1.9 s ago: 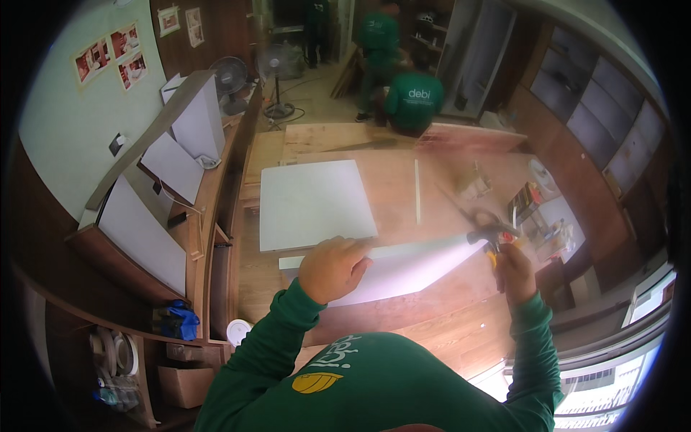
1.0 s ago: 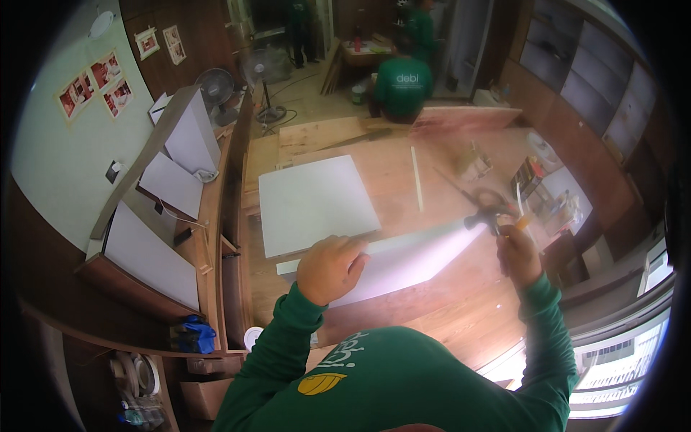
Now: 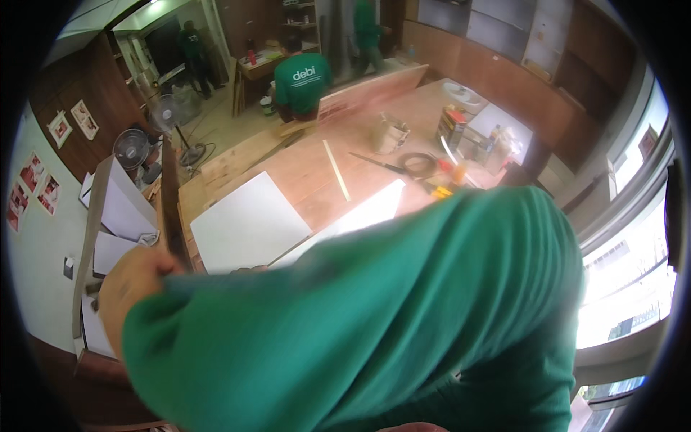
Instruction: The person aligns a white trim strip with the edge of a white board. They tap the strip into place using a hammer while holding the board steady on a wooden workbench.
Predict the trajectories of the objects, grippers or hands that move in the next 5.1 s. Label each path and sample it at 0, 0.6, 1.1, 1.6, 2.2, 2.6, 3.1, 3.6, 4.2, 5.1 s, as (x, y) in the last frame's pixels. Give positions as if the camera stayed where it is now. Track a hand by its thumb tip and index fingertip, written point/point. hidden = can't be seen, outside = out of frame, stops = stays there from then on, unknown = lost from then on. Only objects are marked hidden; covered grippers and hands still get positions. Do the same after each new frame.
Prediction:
claw hammer with blue handle: (135, 283) (153, 343) (405, 138) (438, 177) (445, 178) (468, 201) (459, 328) (448, 342) (446, 338) (443, 332)
white board with edge trim: (348, 225) (313, 263) (316, 271) (313, 269) (314, 270) (329, 266) (338, 262) (338, 260) stops
right hand: (212, 247)/(185, 239) (211, 250)/(183, 242) (417, 146)/(409, 137) (447, 185)/(445, 178) (453, 186)/(450, 177) (465, 217)/(463, 212) (445, 325)/(446, 321) (440, 347)/(439, 343) (434, 340)/(429, 340) (437, 337)/(431, 335)

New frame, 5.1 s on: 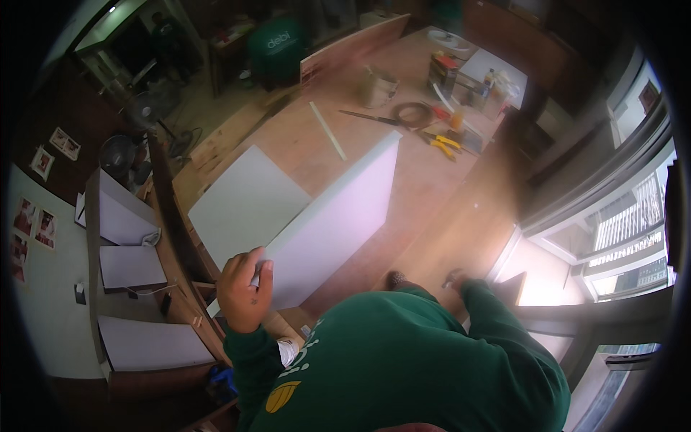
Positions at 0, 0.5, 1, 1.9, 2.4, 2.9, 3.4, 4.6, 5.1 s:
claw hammer with blue handle: (457, 281) (458, 282) (454, 280) (455, 283) (461, 272) (456, 226) (415, 173) (421, 169) (425, 171)
white board with edge trim: (327, 224) (323, 225) (325, 226) (329, 227) (336, 219) (350, 206) (353, 214) (352, 216) (357, 212)
right hand: (451, 286)/(445, 285) (456, 299)/(445, 286) (457, 298)/(448, 288) (457, 302)/(442, 291) (457, 281)/(452, 282) (452, 243)/(453, 242) (414, 187)/(413, 188) (424, 181)/(424, 178) (444, 213)/(440, 210)

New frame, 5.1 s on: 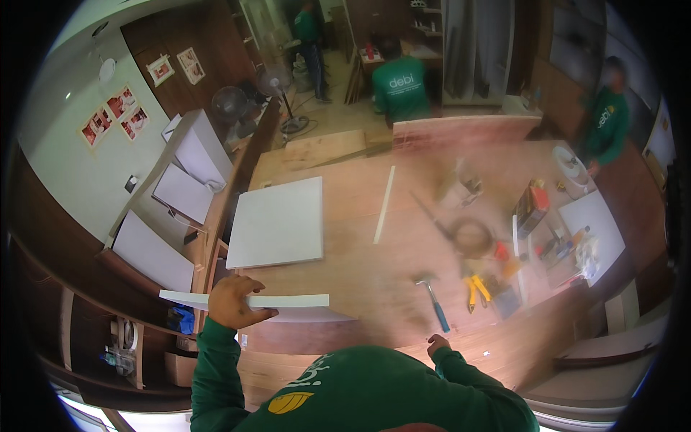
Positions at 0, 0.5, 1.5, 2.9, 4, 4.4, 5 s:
white board with edge trim: (275, 308) (276, 304) (274, 304) (301, 312) stops
left hand: (273, 312)/(259, 290) (275, 308)/(260, 286) (276, 306)/(261, 284) (294, 300)/(294, 283) (291, 305)/(285, 289) stops
right hand: (429, 347)/(428, 341) (435, 340)/(441, 343) (447, 350)/(449, 356) (437, 326)/(443, 320) stops

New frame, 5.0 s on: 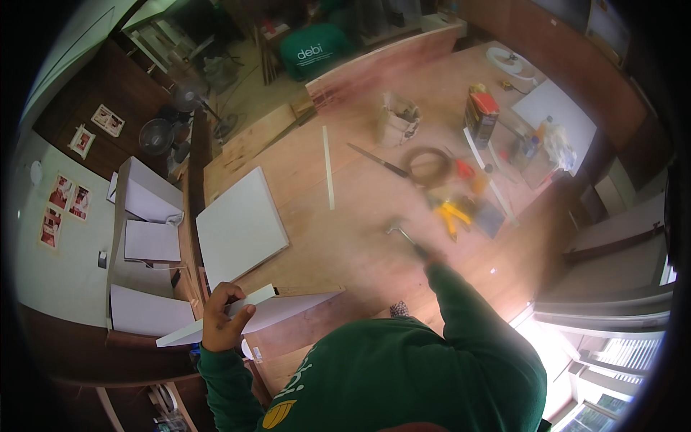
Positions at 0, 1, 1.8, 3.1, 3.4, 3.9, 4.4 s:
white board with edge trim: (267, 310) (257, 314) (239, 317) (235, 325) (234, 328) (237, 328) (230, 328)
left hand: (254, 310)/(240, 298) (256, 305)/(242, 295) (255, 300)/(246, 288) (225, 280)/(232, 288) (218, 282)/(228, 289) (247, 296)/(247, 294) (237, 294)/(240, 296)

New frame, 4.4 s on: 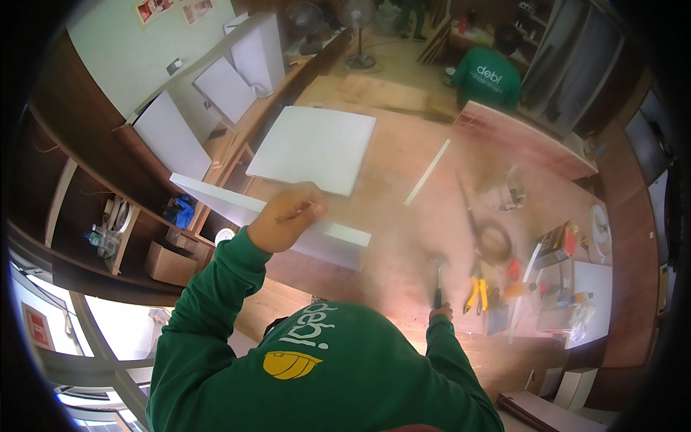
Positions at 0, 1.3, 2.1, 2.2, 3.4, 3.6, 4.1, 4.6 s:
claw hammer with blue handle: (438, 285) (436, 287) (437, 287) (437, 288) (432, 286) (430, 286) (430, 265) (391, 235)
white board with edge trim: (283, 229) (262, 219) (268, 218) (268, 219) (270, 218) (275, 221) stops
left hand: (321, 208)/(319, 211) (336, 226)/(340, 212) (349, 237)/(362, 214) (356, 238)/(367, 214) (344, 227)/(351, 207) (318, 219)/(322, 202) (321, 219)/(327, 210) (322, 212)/(321, 211)
right hand: (437, 310)/(444, 306) (429, 309)/(435, 309) (427, 306)/(435, 307) (427, 306)/(435, 307) (421, 307)/(427, 310) (413, 303)/(413, 307) (416, 285)/(416, 287) (370, 279)/(380, 247)

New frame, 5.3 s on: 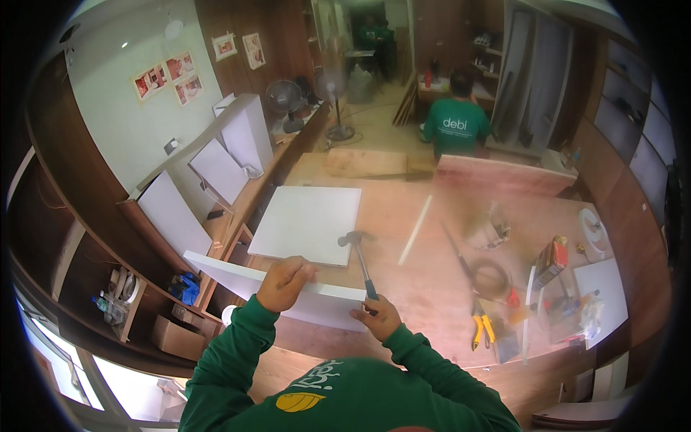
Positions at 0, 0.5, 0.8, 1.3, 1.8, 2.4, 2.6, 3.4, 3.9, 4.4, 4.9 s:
left hand: (310, 269)/(311, 277) (278, 247)/(255, 243) (251, 235)/(229, 236) (330, 296)/(340, 281) (321, 295)/(321, 282) (323, 295)/(323, 283) (325, 295)/(324, 282) (310, 292)/(314, 282) (322, 279)/(321, 278) (326, 282)/(327, 280) (325, 271)/(323, 268)

